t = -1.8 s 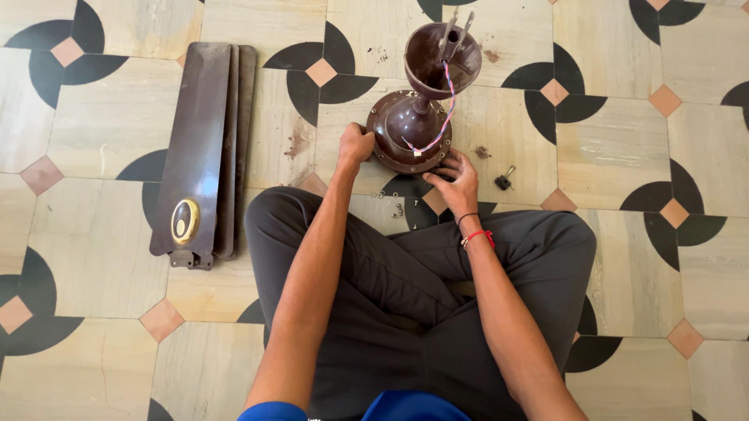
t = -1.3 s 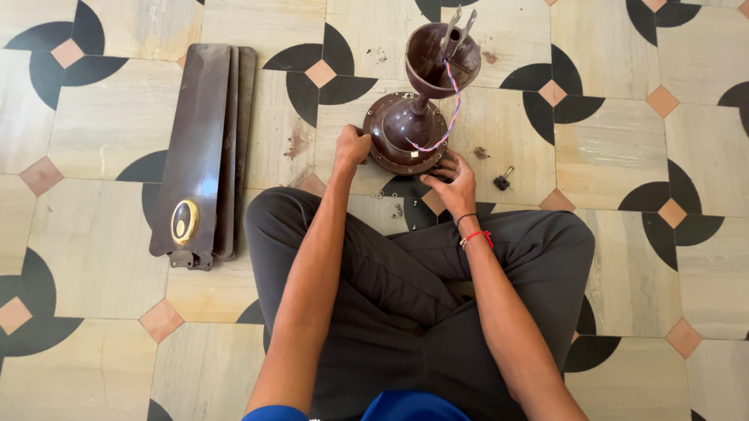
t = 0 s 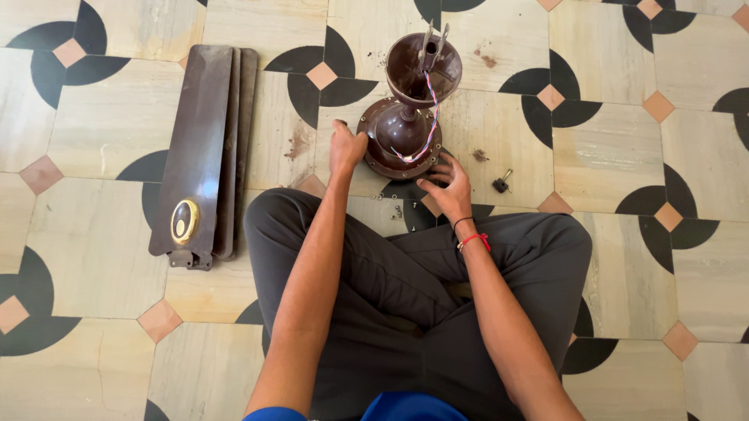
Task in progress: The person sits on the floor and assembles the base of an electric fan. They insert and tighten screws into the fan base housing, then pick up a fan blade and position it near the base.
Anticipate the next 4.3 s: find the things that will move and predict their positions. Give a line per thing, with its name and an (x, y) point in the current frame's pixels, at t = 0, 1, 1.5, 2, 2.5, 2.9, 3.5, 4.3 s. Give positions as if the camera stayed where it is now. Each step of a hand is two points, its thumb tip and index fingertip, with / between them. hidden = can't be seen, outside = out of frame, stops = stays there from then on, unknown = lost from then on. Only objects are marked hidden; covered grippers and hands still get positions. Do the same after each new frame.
small brown clump of debris: (480, 156) (480, 156) (480, 156) (476, 149) (438, 179) (318, 158) (340, 48) (340, 48)
left hand: (360, 134)/(339, 123) (361, 131)/(341, 121) (362, 131)/(342, 122) (362, 131)/(343, 122) (330, 104)/(314, 100) (271, 105)/(266, 100) (283, 104)/(284, 99) (352, 115)/(340, 112)
right hand: (419, 183)/(439, 153) (424, 183)/(427, 182) (437, 180)/(448, 170) (472, 161)/(474, 149) (438, 181)/(436, 177) (334, 153)/(329, 150) (384, 191)/(381, 195) (465, 181)/(471, 168)

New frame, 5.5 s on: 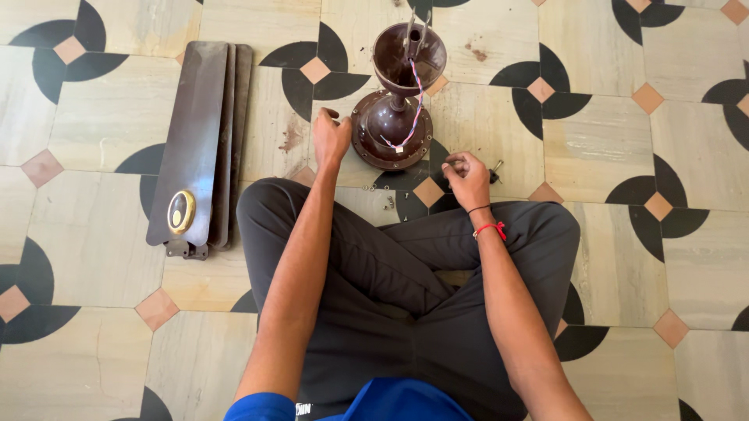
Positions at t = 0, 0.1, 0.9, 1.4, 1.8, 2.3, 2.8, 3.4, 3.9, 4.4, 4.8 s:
right hand: (445, 165)/(447, 160) (445, 166)/(448, 161) (470, 181)/(481, 166) (475, 173)/(476, 170) (480, 174)/(487, 165) (451, 187)/(456, 186) (432, 192)/(423, 169) (437, 189)/(439, 160) (434, 196)/(424, 170) (441, 185)/(436, 158) (438, 192)/(425, 169)

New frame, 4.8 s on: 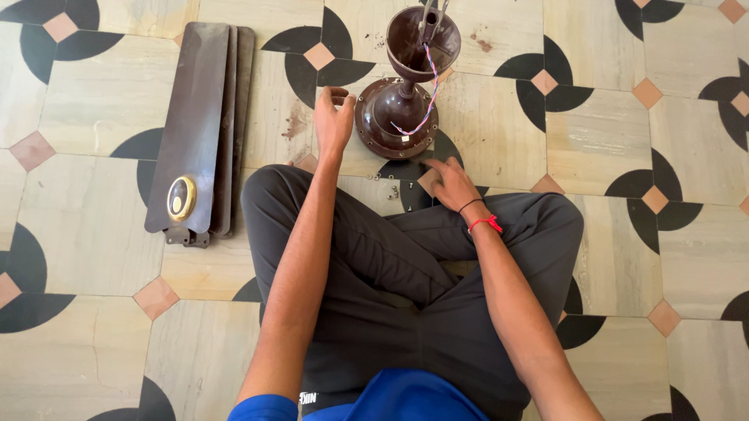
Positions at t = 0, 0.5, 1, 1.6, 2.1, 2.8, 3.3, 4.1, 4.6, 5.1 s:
brown fan blade with gold emblem: (193, 130) (193, 130) (193, 130) (193, 130) (193, 130) (193, 130) (193, 130) (193, 130) (189, 123) (136, 87)
left hand: (350, 96)/(344, 94) (350, 96)/(344, 94) (350, 96)/(345, 94) (350, 97)/(345, 95) (351, 96)/(346, 95) (350, 96)/(345, 95) (349, 95)/(345, 95) (230, 90)/(208, 83) (221, 170)/(145, 138) (178, 139)/(96, 123)
right hand: (438, 182)/(426, 159) (434, 182)/(428, 171) (433, 183)/(430, 155) (430, 184)/(428, 173) (426, 189)/(424, 178) (427, 188)/(430, 163) (427, 179)/(437, 181) (425, 177)/(429, 175) stops

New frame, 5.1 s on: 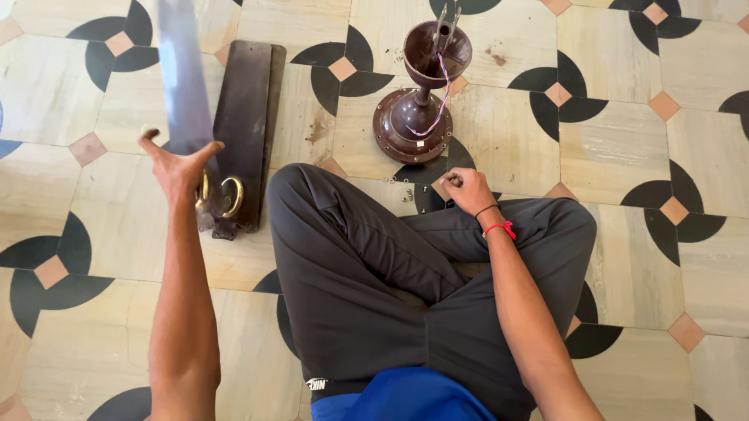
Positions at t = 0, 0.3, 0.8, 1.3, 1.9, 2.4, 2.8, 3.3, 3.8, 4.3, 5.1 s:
brown fan blade with gold emblem: (187, 99) (161, 62) (602, 108) (624, 162) (566, 160) (556, 149) (550, 168) (538, 171) (534, 170) (536, 175) (536, 179)
left hand: (219, 145)/(152, 131) (203, 107)/(99, 58) (425, 212)/(411, 99) (503, 220)/(536, 132) (493, 196)/(547, 129) (493, 177)/(534, 129) (425, 196)/(421, 184) (367, 121)/(353, 116) (369, 131)/(366, 136) stops
right hand: (444, 181)/(446, 179) (444, 180)/(447, 179) (450, 175)/(456, 168) (443, 230)/(450, 214) (535, 192)/(558, 114) (516, 186)/(539, 115) (512, 196)/(534, 131) (504, 197)/(527, 138) (503, 192)/(532, 136) (504, 197)/(531, 141) (507, 203)/(524, 147)

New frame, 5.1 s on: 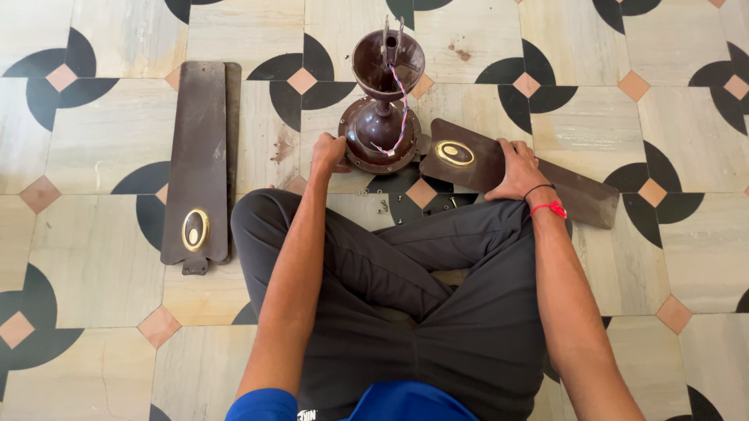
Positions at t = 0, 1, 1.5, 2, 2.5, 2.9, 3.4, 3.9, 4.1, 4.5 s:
left hand: (341, 140)/(342, 148) (342, 142)/(344, 149) (342, 142)/(344, 149) (342, 143)/(345, 150) (342, 144)/(344, 149) (342, 144)/(345, 149) (342, 144)/(344, 149) (348, 136)/(335, 135) (349, 134)/(333, 132) (349, 136)/(331, 129)
right hand: (488, 198)/(500, 139) (488, 196)/(500, 137) (489, 196)/(500, 138) (489, 197)/(499, 138) (489, 197)/(500, 139) (490, 198)/(499, 139) (490, 198)/(501, 138) (491, 167)/(512, 129) (481, 159)/(489, 158) (399, 203)/(401, 193)

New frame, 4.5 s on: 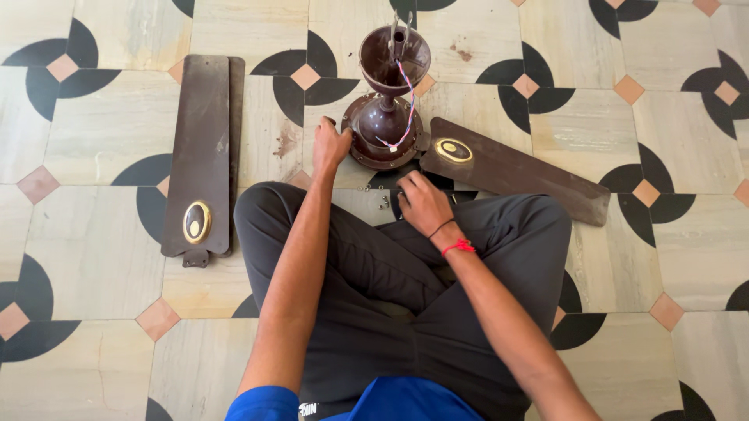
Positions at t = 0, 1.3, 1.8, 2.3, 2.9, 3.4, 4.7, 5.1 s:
brown fan motor housing with downrod: (386, 104) (386, 118) (379, 121) (378, 130) stops
left hand: (348, 130)/(330, 123) (343, 95)/(329, 89) (339, 82)/(333, 77) (340, 86)/(338, 85) (342, 87)/(343, 88) stops
right hand: (398, 196)/(400, 186) (394, 214)/(394, 207) (419, 128)/(420, 128) (418, 142)/(419, 133) (412, 145)/(412, 137) (412, 148)/(408, 139) stops

